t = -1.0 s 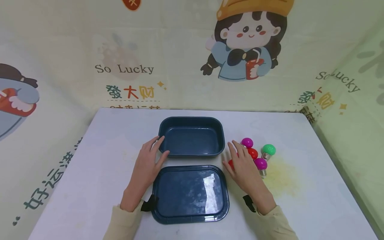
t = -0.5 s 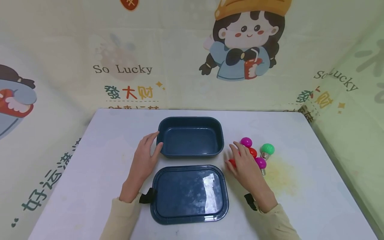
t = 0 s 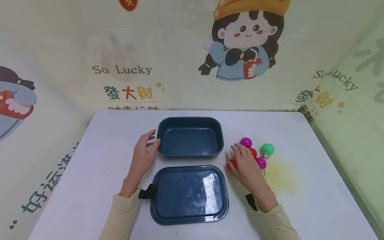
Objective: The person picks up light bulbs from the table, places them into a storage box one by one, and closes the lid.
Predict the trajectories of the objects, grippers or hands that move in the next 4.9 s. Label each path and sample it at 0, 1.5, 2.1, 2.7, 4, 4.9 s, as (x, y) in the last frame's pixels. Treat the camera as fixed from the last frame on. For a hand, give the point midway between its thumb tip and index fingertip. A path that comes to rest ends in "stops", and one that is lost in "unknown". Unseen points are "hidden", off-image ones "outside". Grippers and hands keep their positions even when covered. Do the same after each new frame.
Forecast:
red light bulb: (231, 163) (232, 165) (231, 164) (230, 156) (222, 142) (212, 136)
right hand: (231, 158) (230, 170) (230, 168) (229, 162) (221, 146) (210, 140)

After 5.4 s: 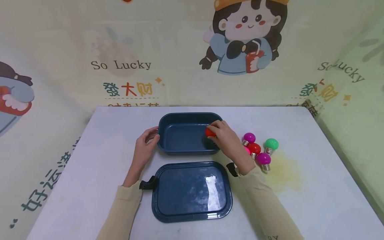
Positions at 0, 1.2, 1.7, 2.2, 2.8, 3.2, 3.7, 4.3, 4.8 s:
right hand: (208, 135) (206, 136) (206, 135) (208, 134) (215, 136) (220, 137) (229, 140) (237, 149) (240, 154)

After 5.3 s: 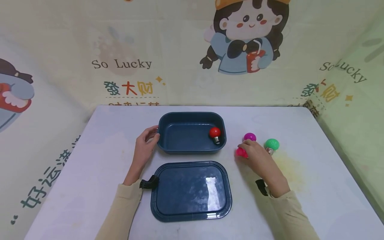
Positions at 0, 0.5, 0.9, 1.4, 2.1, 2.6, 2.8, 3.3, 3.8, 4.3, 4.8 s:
pink light bulb: (241, 153) (239, 149) (237, 144) (234, 140) (226, 136) (221, 134) (218, 134) (214, 134) (210, 136) (206, 137) (205, 138)
right hand: (241, 155) (238, 152) (236, 147) (232, 142) (224, 138) (219, 134) (216, 134) (212, 136) (207, 138) (204, 139) (203, 139)

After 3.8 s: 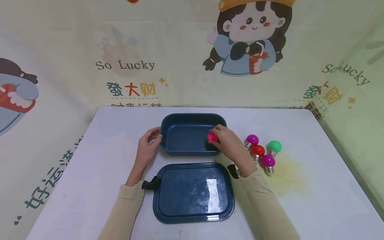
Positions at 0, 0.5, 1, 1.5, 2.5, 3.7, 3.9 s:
right hand: (210, 140) (206, 140) (205, 141) (208, 141) (224, 140) (246, 138) (246, 138)

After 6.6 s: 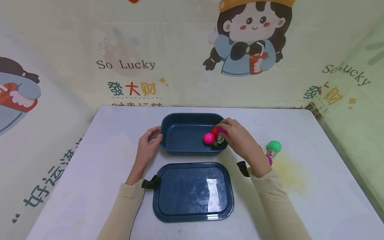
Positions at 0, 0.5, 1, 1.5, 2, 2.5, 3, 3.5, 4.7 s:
purple light bulb: (221, 133) (211, 136) (202, 139) (198, 139) stops
right hand: (219, 133) (208, 135) (199, 139) (195, 140) (193, 141) (192, 141) (194, 139) (205, 139) (232, 140)

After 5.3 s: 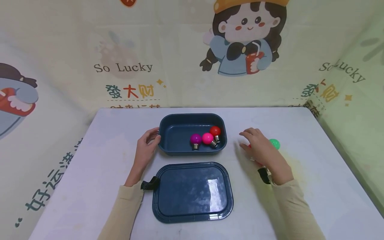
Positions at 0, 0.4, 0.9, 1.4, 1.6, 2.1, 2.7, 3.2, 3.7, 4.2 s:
red light bulb: (253, 150) (253, 150) (252, 149) (253, 149) (252, 147) (246, 142) (236, 138) (230, 135) (219, 135) (210, 137)
right hand: (242, 141) (246, 145) (248, 149) (250, 149) (249, 148) (243, 143) (233, 138) (226, 135) (216, 134) (206, 136)

